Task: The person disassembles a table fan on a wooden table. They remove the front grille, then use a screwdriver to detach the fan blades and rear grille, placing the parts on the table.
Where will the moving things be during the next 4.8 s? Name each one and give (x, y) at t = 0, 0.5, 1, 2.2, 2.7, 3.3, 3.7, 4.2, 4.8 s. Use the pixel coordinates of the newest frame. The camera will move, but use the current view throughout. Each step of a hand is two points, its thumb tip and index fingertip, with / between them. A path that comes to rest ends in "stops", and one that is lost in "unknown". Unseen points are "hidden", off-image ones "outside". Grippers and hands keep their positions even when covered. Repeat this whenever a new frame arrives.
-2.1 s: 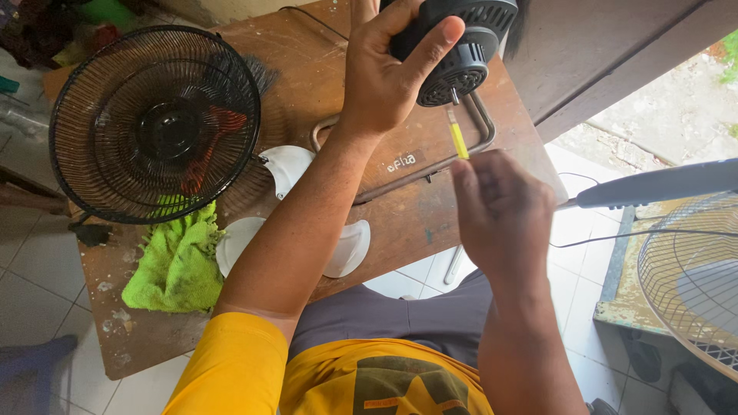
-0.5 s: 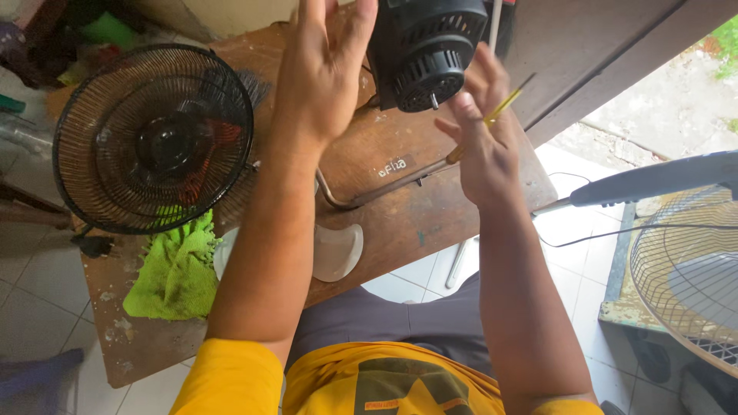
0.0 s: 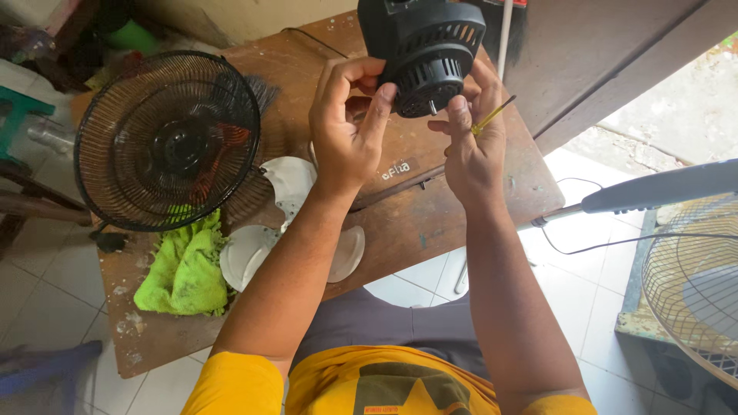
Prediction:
yellow screwdriver: (480, 127) (488, 129) (472, 133) (459, 129) (438, 129) (443, 123) (451, 110) stops
left hand: (393, 86)/(383, 70) (383, 101)/(378, 80) (386, 117)/(372, 78) (333, 74)/(347, 67) (368, 15)/(405, 16) (374, 16)/(405, 10) (376, 18)/(409, 12) (372, 18)/(403, 9) (372, 18)/(401, 9)
right hand: (456, 98)/(466, 61) (464, 102)/(462, 71) (450, 114)/(442, 116) (438, 111)/(442, 106) (378, 121)/(463, 74) (389, 108)/(458, 63) (390, 109)/(465, 61) (387, 108)/(462, 61) (390, 126)/(467, 83)

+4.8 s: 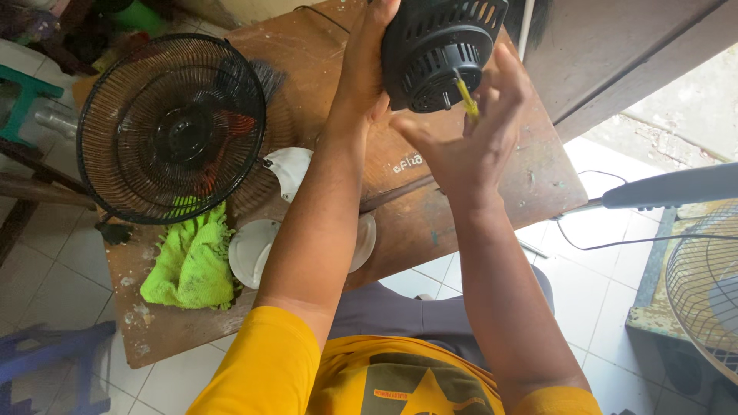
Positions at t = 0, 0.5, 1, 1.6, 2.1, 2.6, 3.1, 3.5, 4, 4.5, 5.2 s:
yellow screwdriver: (469, 104) (466, 160) (452, 153) (450, 152) (450, 152) (451, 151) (449, 143) (454, 141) (455, 158) (461, 153) (477, 139)
left hand: outside (401, 60)/outside (440, 109)/(418, 11) (439, 107)/outside (435, 113)/outside (437, 109)/outside (434, 115)/outside (435, 118)/outside (434, 120)/outside (435, 118)/outside (449, 22)/(427, 3)
right hand: (403, 119)/(489, 73) (461, 176)/(471, 171) (455, 163)/(458, 176) (456, 160)/(444, 177) (457, 161)/(444, 178) (458, 159)/(445, 177) (458, 153)/(446, 173) (458, 153)/(464, 172) (450, 159)/(467, 177) (456, 159)/(475, 162) (467, 159)/(482, 164)

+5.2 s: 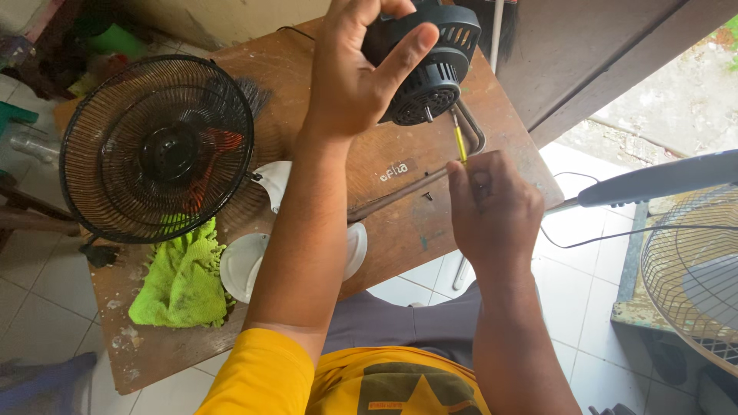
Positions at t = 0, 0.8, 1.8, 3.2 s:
yellow screwdriver: (461, 148) (454, 140) (458, 130) (475, 144)
left hand: (431, 40)/(410, 23) (432, 36)/(413, 39) (440, 44)/(415, 44) (443, 35)/(414, 51)
right hand: (452, 167)/(467, 172) (455, 154)/(456, 161) (460, 143)/(476, 165) (470, 156)/(492, 156)

